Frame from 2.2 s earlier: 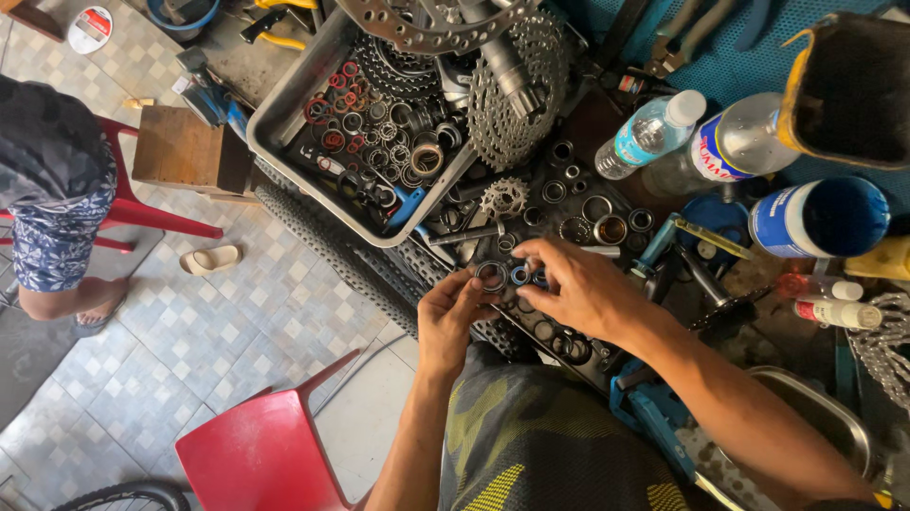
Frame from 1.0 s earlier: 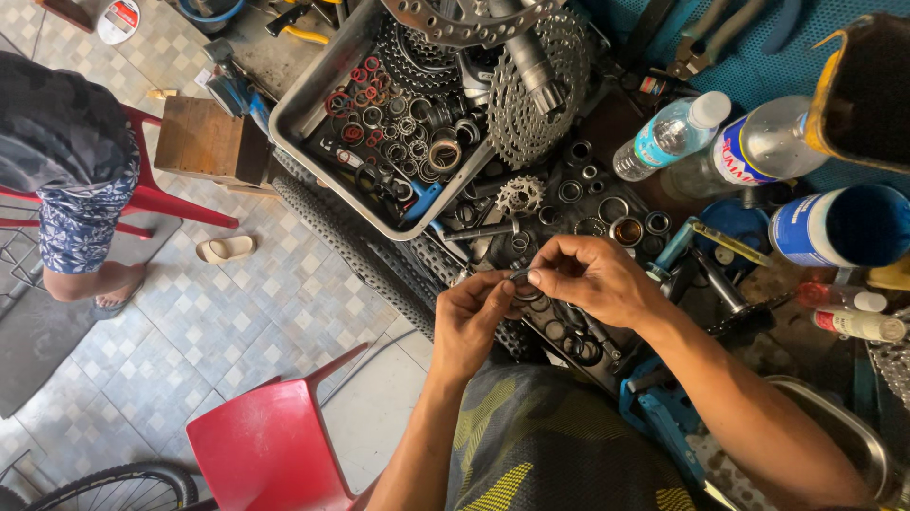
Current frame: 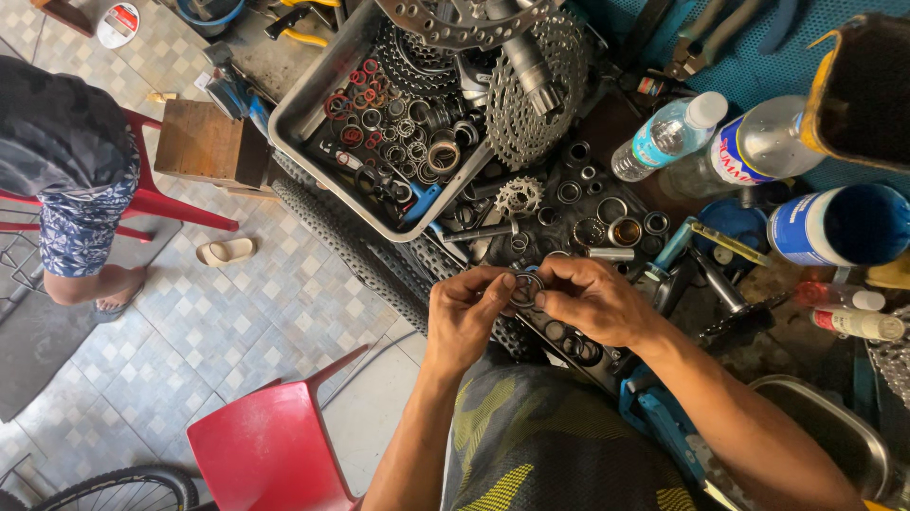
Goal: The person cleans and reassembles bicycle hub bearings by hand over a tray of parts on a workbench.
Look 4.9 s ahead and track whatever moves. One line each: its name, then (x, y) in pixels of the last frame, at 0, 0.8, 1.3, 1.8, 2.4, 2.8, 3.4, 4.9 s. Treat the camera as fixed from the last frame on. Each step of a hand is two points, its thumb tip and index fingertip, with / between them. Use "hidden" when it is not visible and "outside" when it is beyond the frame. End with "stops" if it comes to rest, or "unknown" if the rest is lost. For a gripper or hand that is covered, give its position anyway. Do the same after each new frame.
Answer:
small steel bearing ring: (526, 290) (534, 282) (537, 289) (555, 301) (574, 344) (568, 332) hidden hidden
left hand: (510, 277)/(520, 281) (525, 297)/(527, 295) (521, 296)/(530, 310) (550, 314)/(547, 298) (572, 343)/(572, 329) (567, 329)/(568, 321) (527, 286)/(536, 289) (566, 299)/(561, 271)
right hand: (540, 302)/(545, 307) (546, 303)/(546, 305) (557, 319)/(541, 272) (558, 339)/(547, 281) (587, 335)/(557, 330) (565, 348)/(569, 305) (563, 284)/(575, 269) (638, 250)/(634, 254)

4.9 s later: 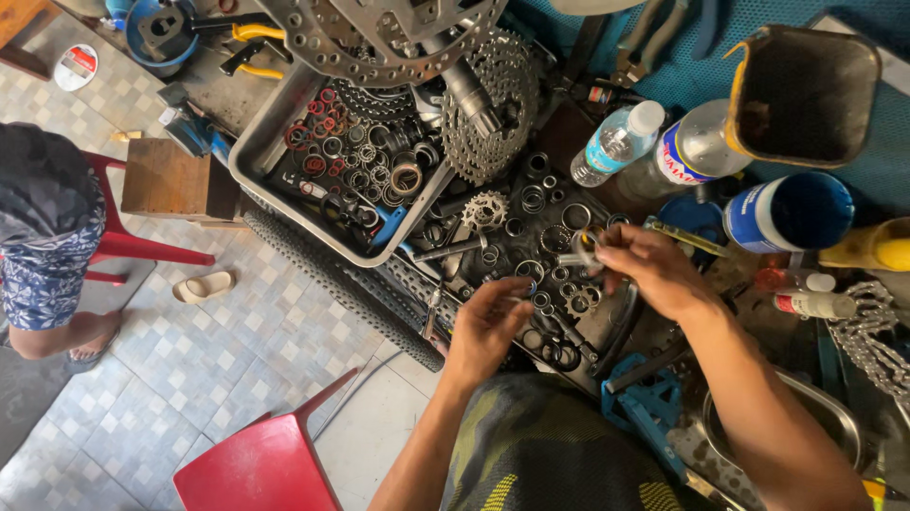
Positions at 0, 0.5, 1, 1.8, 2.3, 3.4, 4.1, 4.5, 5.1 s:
large steel bearing race: (587, 251) (579, 295) (549, 291) (534, 290) (523, 288) (571, 311) (565, 298) (559, 304) (557, 303)
left hand: (535, 308)/(530, 281) (577, 333)/(568, 265) (547, 330)/(534, 264) (536, 324)/(520, 264) (527, 322)/(512, 263) (563, 351)/(565, 275) (552, 334)/(553, 261) (546, 330)/(554, 268) (549, 335)/(547, 267)
right hand: (601, 253)/(599, 257) (609, 291)/(593, 301) (781, 251)/(771, 201) (825, 252)/(828, 243) (813, 262)/(817, 214) (624, 330)/(564, 297) (656, 323)/(614, 273) (607, 328)/(573, 286) (626, 363)/(575, 310)

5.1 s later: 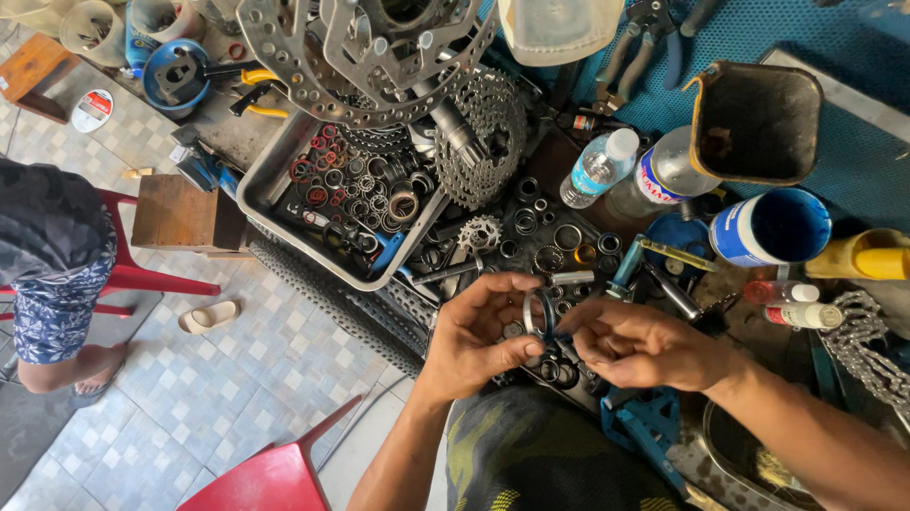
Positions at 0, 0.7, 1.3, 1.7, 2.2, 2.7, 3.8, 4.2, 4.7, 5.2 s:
left hand: (536, 347)/(534, 283) (547, 350)/(537, 276) (539, 351)/(543, 281) (541, 346)/(536, 276) (516, 312)/(546, 287) (524, 324)/(538, 286) (543, 340)/(539, 267) (529, 334)/(530, 279) (513, 323)/(531, 277) (524, 330)/(532, 281)
right hand: (611, 373)/(562, 323) (560, 363)/(572, 257) (592, 342)/(560, 311) (603, 388)/(559, 330) (606, 326)/(566, 307) (611, 304)/(553, 320) (561, 362)/(570, 240) (622, 326)/(580, 255) (596, 314)/(551, 309) (622, 289)/(565, 311)

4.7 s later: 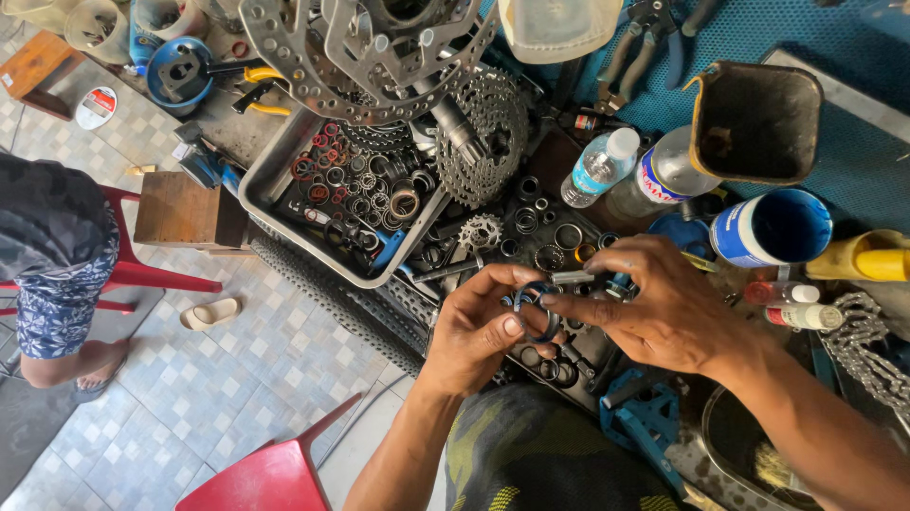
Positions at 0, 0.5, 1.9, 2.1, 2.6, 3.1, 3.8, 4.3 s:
large steel bearing race: (536, 312) (537, 314) (547, 311) (546, 313) (537, 290) (539, 274) (508, 280) (495, 276)
thin bearing retainer ring: (549, 260) (549, 260) (549, 260) (549, 260) hidden hidden hidden (581, 244)
left hand: (515, 322)/(533, 277) (526, 329)/(535, 281) (550, 351)/(539, 283) (547, 351)/(537, 290) (537, 324)/(520, 262) (536, 307)/(522, 249) (485, 289)/(494, 275) (473, 284)/(484, 277)
right hand: (597, 314)/(553, 309) (625, 290)/(567, 311) (605, 357)/(562, 319) (610, 375)/(565, 341) (616, 333)/(580, 294) (612, 312)/(575, 287) (549, 276)/(557, 267) (563, 247)/(573, 239)

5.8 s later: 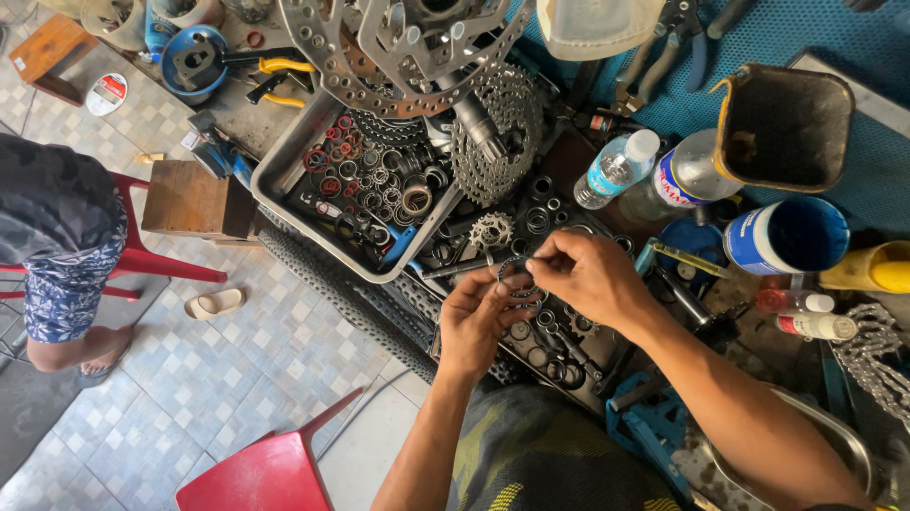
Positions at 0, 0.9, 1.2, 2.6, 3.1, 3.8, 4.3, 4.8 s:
large steel bearing race: (516, 277) (505, 280) (525, 284) (530, 298) (527, 290) (520, 297) stops
left hand: (500, 287)/(505, 273) (506, 292)/(508, 289) (523, 311)/(507, 266) (526, 324)/(523, 271) (512, 310)/(515, 265) (520, 328)/(510, 272) (516, 324)/(513, 270) (511, 320)/(514, 269)
right hand: (529, 269)/(540, 266) (569, 292)/(525, 275) (575, 318)/(541, 289) (825, 281)/(815, 258) (705, 341)/(671, 271) (553, 379)/(528, 285) (558, 366)/(528, 297) (562, 361)/(528, 310)

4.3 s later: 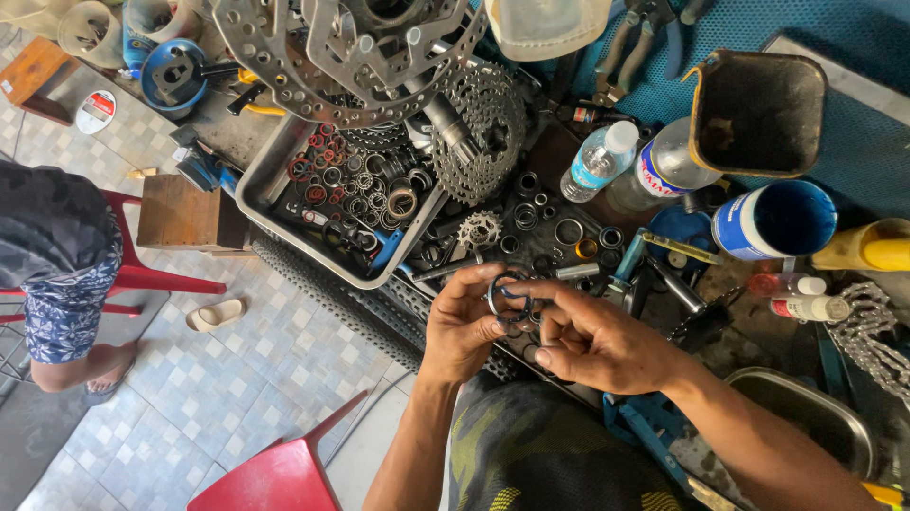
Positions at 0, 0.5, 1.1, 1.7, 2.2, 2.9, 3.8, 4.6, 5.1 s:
left hand: (499, 323)/(494, 269) (495, 319)/(496, 267) (504, 334)/(500, 275) (512, 341)/(507, 292) (508, 336)/(502, 279) (502, 307)/(507, 264) (510, 326)/(504, 269) (484, 280)/(521, 279) (508, 298)/(515, 259)
right hand: (543, 363)/(511, 295) (547, 357)/(511, 308) (569, 340)/(521, 299) (581, 373)/(535, 309) (586, 377)/(533, 318) (586, 277)/(523, 285) (586, 358)/(531, 296) (585, 275)/(519, 286) (583, 313)/(523, 289)

